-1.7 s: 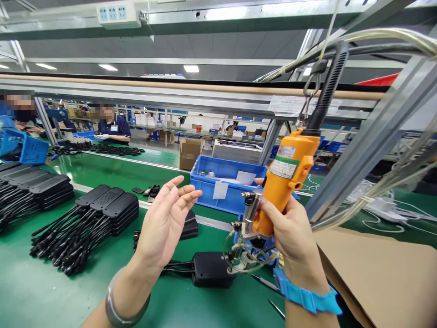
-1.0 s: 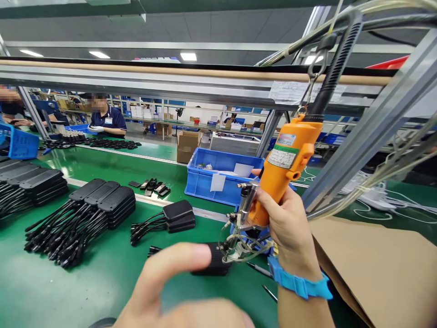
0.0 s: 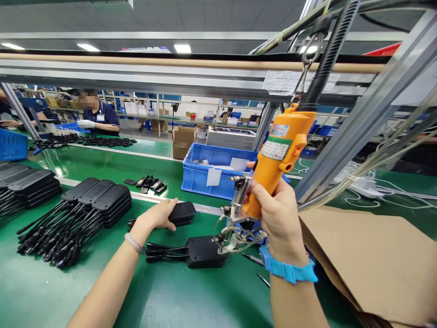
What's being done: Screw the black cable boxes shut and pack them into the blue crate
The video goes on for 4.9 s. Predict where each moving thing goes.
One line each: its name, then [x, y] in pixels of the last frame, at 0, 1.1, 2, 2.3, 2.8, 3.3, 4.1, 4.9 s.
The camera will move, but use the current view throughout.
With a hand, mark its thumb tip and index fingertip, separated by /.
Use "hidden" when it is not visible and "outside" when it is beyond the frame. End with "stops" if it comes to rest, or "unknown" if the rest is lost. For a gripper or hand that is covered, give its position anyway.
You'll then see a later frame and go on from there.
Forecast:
orange electric screwdriver: [274, 159] [252, 161] [312, 131] [280, 151] [267, 172] [279, 185] [221, 162] [270, 137]
left hand: [173, 228]/[180, 201] [196, 265]/[207, 250] [198, 268]/[207, 248] [199, 269]/[207, 247] [198, 268]/[207, 249] [194, 268]/[208, 247] [201, 261]/[213, 246] [203, 262]/[207, 242]
right hand: [246, 177]/[247, 165] [237, 174]/[232, 174] [303, 147]/[268, 145] [271, 167]/[249, 163] [255, 185]/[241, 185] [268, 198]/[248, 188] [216, 171]/[207, 170] [266, 151]/[237, 150]

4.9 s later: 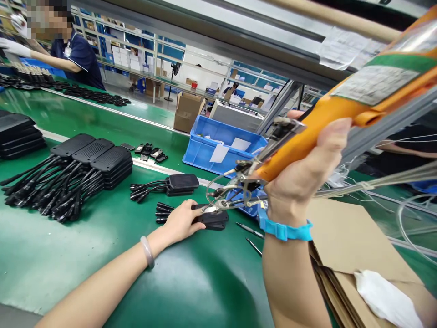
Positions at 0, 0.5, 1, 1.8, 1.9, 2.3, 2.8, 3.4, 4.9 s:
orange electric screwdriver: [355, 105] [280, 144] [275, 150] [330, 136] [332, 137] [321, 138] [281, 145] [277, 149] [271, 154]
black cable box: [209, 216] [209, 216] [209, 216] [197, 202] [201, 204] [187, 178] stops
left hand: [202, 227]/[207, 211] [205, 228]/[202, 211] [206, 231]/[207, 209] [194, 210]/[192, 193] [197, 207]/[196, 191] [184, 189]/[185, 183] [199, 229]/[207, 214] [200, 230]/[208, 214] [196, 224]/[201, 210]
right hand: [341, 122]/[290, 120] [271, 158]/[244, 150] [252, 168]/[235, 167] [314, 155]/[283, 144] [316, 155]/[284, 146] [316, 152]/[281, 146] [276, 154]/[254, 147] [271, 157]/[250, 158] [270, 162]/[246, 163]

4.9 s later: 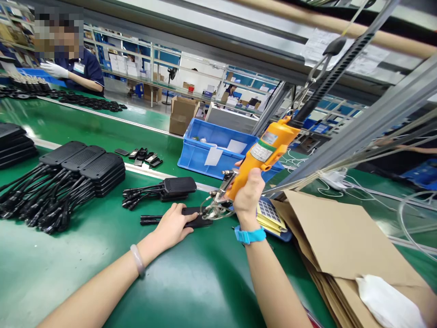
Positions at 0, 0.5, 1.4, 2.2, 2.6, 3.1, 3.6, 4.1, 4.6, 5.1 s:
orange electric screwdriver: [261, 157] [313, 132] [230, 146] [266, 143] [249, 153] [252, 163] [281, 141] [226, 119] stops
black cable box: [180, 184] [180, 184] [180, 184] [180, 184] [180, 184] [180, 184] [181, 182] [179, 218] [184, 222] [184, 233]
black cable box: [196, 217] [196, 217] [196, 217] [196, 217] [196, 217] [196, 217] [177, 189] [182, 230] [186, 231] [185, 244]
stack of black cable boxes: [178, 191] [178, 191] [178, 191] [178, 191] [178, 191] [178, 191] [183, 184] [181, 204] [187, 209] [189, 219]
left hand: [191, 229]/[196, 215] [195, 231]/[199, 216] [196, 232]/[203, 220] [194, 229]/[190, 213] [196, 230]/[192, 212] [194, 229]/[196, 212] [175, 180]/[170, 168] [168, 225]/[181, 192] [178, 240]/[177, 195] [168, 230]/[183, 197]
right hand: [259, 166]/[237, 167] [301, 152]/[264, 144] [225, 154]/[212, 158] [257, 156]/[234, 147] [237, 165]/[221, 165] [238, 176]/[221, 173] [287, 147]/[264, 144] [205, 215]/[209, 198] [182, 238]/[205, 196] [187, 240]/[203, 209]

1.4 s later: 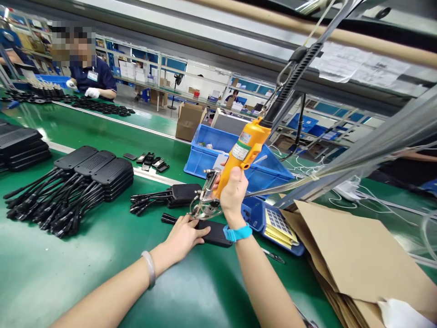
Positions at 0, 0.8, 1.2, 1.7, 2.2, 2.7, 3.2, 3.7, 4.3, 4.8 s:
orange electric screwdriver: [240, 155] [280, 154] [262, 163] [264, 173] [294, 152] [238, 128] stops
black cable box: [186, 190] [186, 190] [186, 190] [186, 190] [188, 188] [186, 225] [190, 229] [191, 241] [138, 185] [141, 197]
black cable box: [214, 234] [214, 234] [214, 234] [214, 234] [186, 197] [191, 239] [193, 239] [195, 255] [131, 198] [127, 203]
stack of black cable boxes: [185, 199] [185, 199] [185, 199] [185, 199] [189, 190] [186, 210] [192, 215] [195, 226] [149, 177] [160, 193]
left hand: [203, 241]/[210, 229] [201, 237]/[197, 221] [203, 238]/[199, 219] [201, 237]/[203, 220] [183, 187]/[177, 174] [175, 233]/[188, 198] [184, 248]/[184, 201] [175, 237]/[192, 205] [154, 207]/[149, 184] [124, 186]/[149, 191]
right hand: [237, 165]/[222, 167] [273, 169]/[247, 158] [251, 177]/[233, 175] [252, 188]/[233, 183] [304, 160]/[277, 154] [213, 225]/[217, 206] [188, 247]/[212, 204] [194, 249]/[212, 218] [204, 237]/[213, 216] [205, 229]/[201, 223]

